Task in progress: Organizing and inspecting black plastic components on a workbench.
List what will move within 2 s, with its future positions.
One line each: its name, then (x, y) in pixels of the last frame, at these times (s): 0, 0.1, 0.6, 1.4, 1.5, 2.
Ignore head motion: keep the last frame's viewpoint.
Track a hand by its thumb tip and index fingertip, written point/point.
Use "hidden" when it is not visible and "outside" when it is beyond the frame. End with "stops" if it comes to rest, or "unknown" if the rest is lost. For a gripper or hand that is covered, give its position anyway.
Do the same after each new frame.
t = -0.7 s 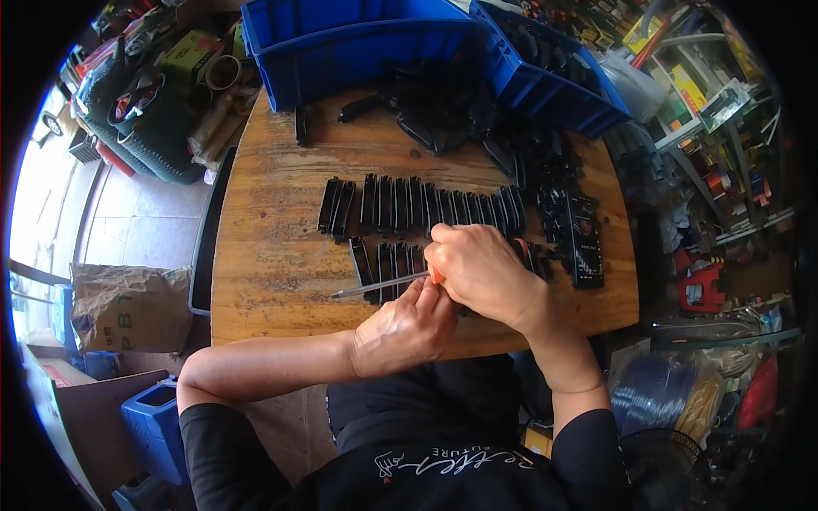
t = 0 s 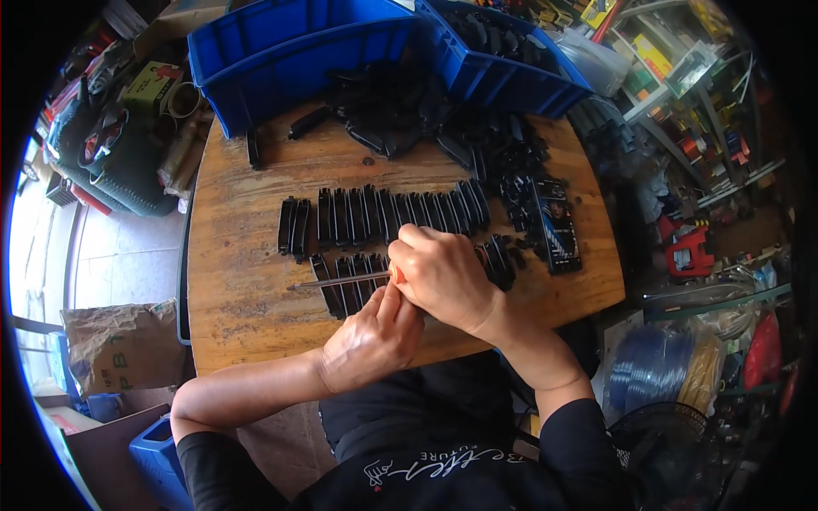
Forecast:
orange-handled screwdriver: (364, 277) (367, 286) (387, 248) (481, 171) (570, 189) (511, 243)
left hand: (402, 330)/(411, 308) (401, 330)/(410, 309) (405, 335)/(412, 302) (404, 327)/(414, 302) (403, 328)/(413, 302) (392, 320)/(404, 282)
right hand: (397, 265)/(406, 267) (397, 268)/(406, 268) (406, 250)/(409, 238) (414, 187)/(412, 209) (494, 181)/(486, 186) (516, 260)/(522, 252)

